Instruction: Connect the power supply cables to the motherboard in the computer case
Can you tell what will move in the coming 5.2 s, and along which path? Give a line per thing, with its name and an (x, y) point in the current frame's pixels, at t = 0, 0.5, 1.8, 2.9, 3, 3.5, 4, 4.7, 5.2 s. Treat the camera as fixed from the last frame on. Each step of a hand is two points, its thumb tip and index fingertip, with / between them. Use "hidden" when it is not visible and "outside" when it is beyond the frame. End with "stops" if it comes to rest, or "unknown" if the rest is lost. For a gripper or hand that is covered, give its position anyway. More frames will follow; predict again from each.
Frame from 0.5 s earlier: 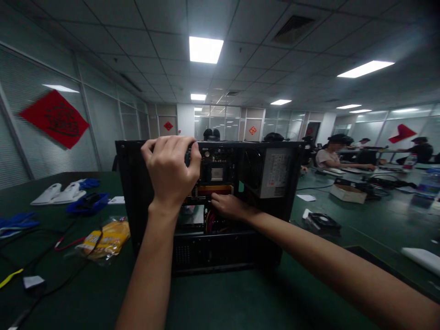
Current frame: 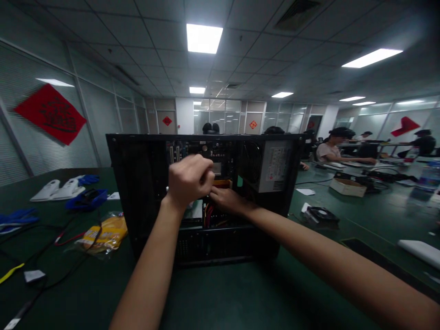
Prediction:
black open computer case: (208, 197) (208, 197) (208, 197) (204, 197) (203, 197) (202, 197) (196, 197) (203, 191) (199, 185)
multicolored power cable bundle: (208, 212) (209, 212) (210, 208) (212, 205) (212, 204) (213, 203) (213, 203) (210, 202) (207, 196)
left hand: (207, 170)/(209, 170) (204, 202)/(203, 205) (211, 202)/(207, 210) (214, 207)/(206, 213) (215, 207)/(206, 214) (214, 208)/(205, 214) (215, 207)/(204, 214) (211, 211)/(206, 214) (206, 202)/(201, 205)
right hand: (213, 199)/(210, 199) (214, 198)/(212, 198) (216, 197)/(215, 197) (223, 212)/(224, 212) (222, 212)/(223, 213) (222, 216)/(222, 217) (256, 195)/(253, 198) (287, 141)/(280, 146) (267, 139)/(264, 142)

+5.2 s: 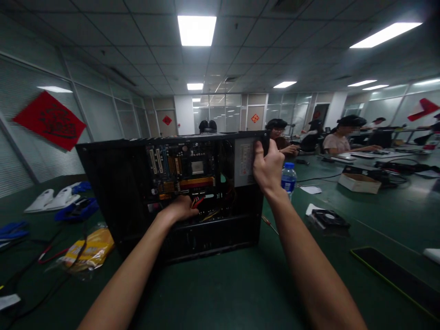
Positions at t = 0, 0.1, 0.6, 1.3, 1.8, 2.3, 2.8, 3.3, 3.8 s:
black open computer case: (182, 195) (183, 191) (185, 187) (185, 181) (188, 186) stops
multicolored power cable bundle: (197, 203) (198, 200) (200, 196) (201, 198) (200, 198) (196, 201) (195, 201) (187, 192) (210, 203)
left hand: (196, 210)/(191, 212) (197, 208)/(193, 211) (199, 203)/(194, 206) (198, 203)/(197, 205) (200, 205)/(196, 208) (198, 193)/(192, 203) (196, 187)/(192, 199) (187, 179)/(177, 197) (180, 148)/(192, 170)
right hand: (257, 139)/(256, 141) (258, 140)/(257, 142) (257, 139)/(256, 140) (252, 149)/(258, 137) (257, 151)/(253, 141) unknown

